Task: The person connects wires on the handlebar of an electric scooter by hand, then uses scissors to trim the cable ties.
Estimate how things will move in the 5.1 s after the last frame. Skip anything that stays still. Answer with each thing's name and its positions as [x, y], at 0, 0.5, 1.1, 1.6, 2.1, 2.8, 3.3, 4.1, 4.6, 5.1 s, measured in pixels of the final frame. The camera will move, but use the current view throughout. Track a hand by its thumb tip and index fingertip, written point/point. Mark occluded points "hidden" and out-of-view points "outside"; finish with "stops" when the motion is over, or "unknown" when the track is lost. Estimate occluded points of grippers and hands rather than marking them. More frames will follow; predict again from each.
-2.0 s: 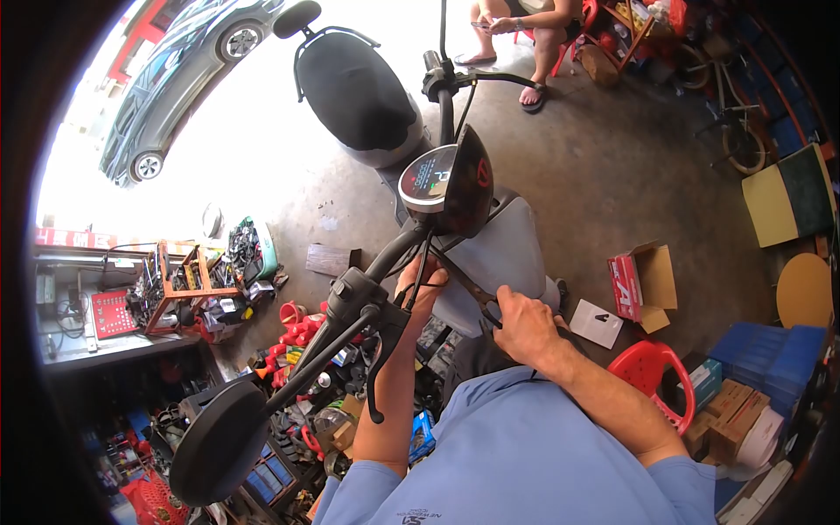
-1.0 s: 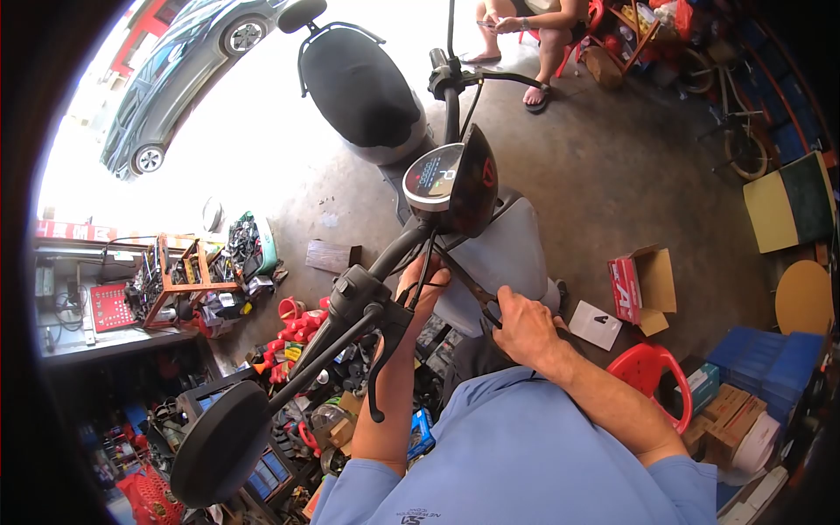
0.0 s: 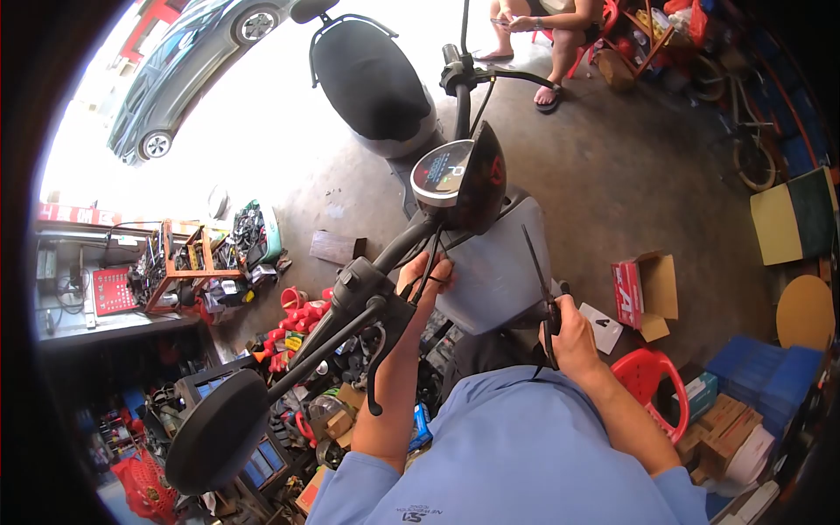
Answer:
large dark metal scissors: [546, 293] [495, 294] [481, 296] [480, 296] [484, 294] [485, 293] stops
right hand: [543, 326]/[553, 311] [512, 325]/[524, 308] [493, 327]/[508, 310] [490, 330]/[505, 310] [494, 330]/[508, 307] [499, 325]/[511, 305] [500, 324]/[512, 303] stops

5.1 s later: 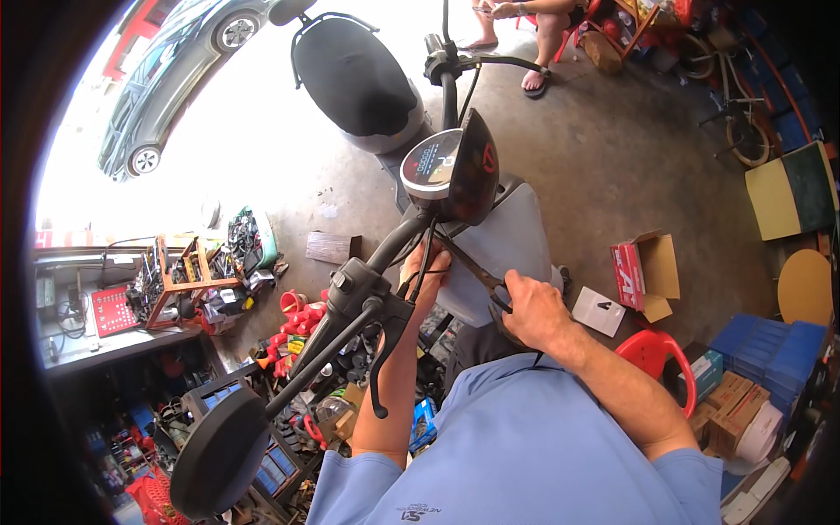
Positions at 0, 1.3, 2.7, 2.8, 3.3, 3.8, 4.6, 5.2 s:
large dark metal scissors: [488, 280] [486, 282] [490, 279] [490, 279] [487, 278] [491, 277] [563, 278] [559, 272]
right hand: [507, 313]/[517, 289] [503, 312]/[512, 291] [512, 306]/[517, 289] [512, 306]/[517, 289] [511, 302]/[519, 290] [513, 306]/[520, 289] [559, 313]/[570, 298] [543, 302]/[547, 293]

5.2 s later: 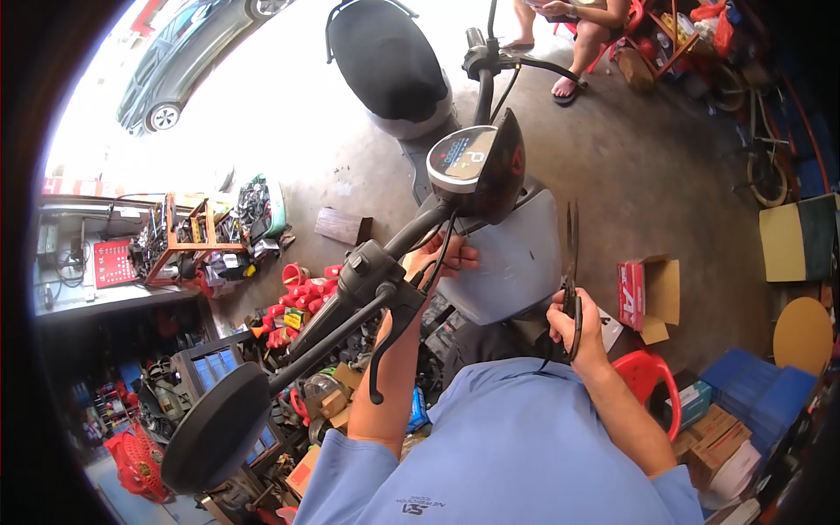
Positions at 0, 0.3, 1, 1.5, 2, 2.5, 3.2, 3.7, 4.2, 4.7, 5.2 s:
large dark metal scissors: [571, 282] [570, 281] [532, 305] [508, 297] [505, 287] stops
left hand: [456, 239]/[461, 244] [452, 237]/[455, 244] [458, 258]/[460, 262] [467, 254]/[466, 259] [469, 254]/[465, 255] stops
right hand: [551, 310]/[556, 301] [551, 309]/[558, 300] [535, 335]/[545, 321] [517, 324]/[534, 312] [521, 319]/[537, 303] [520, 323]/[532, 306] stops

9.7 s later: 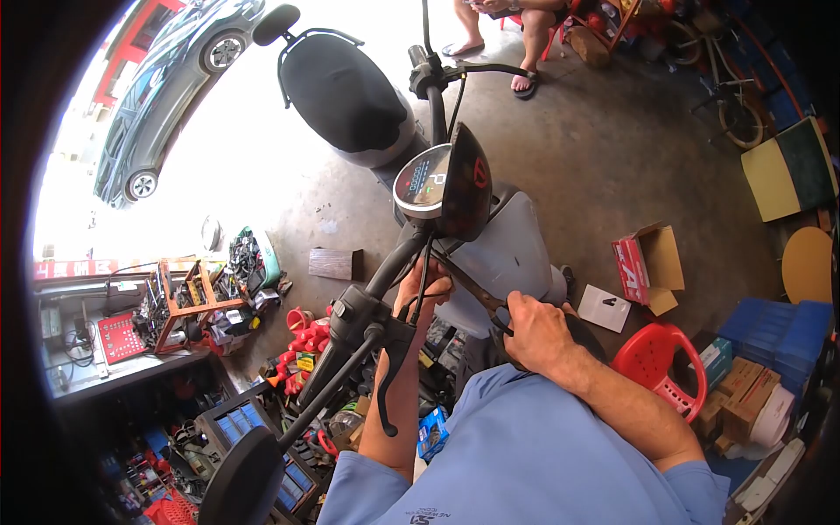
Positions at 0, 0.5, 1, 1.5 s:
large dark metal scissors: [490, 302] [491, 301] [492, 300] [523, 304]
right hand: [512, 328]/[520, 313] [514, 327]/[521, 311] [516, 327]/[523, 310] [543, 328]/[550, 319]

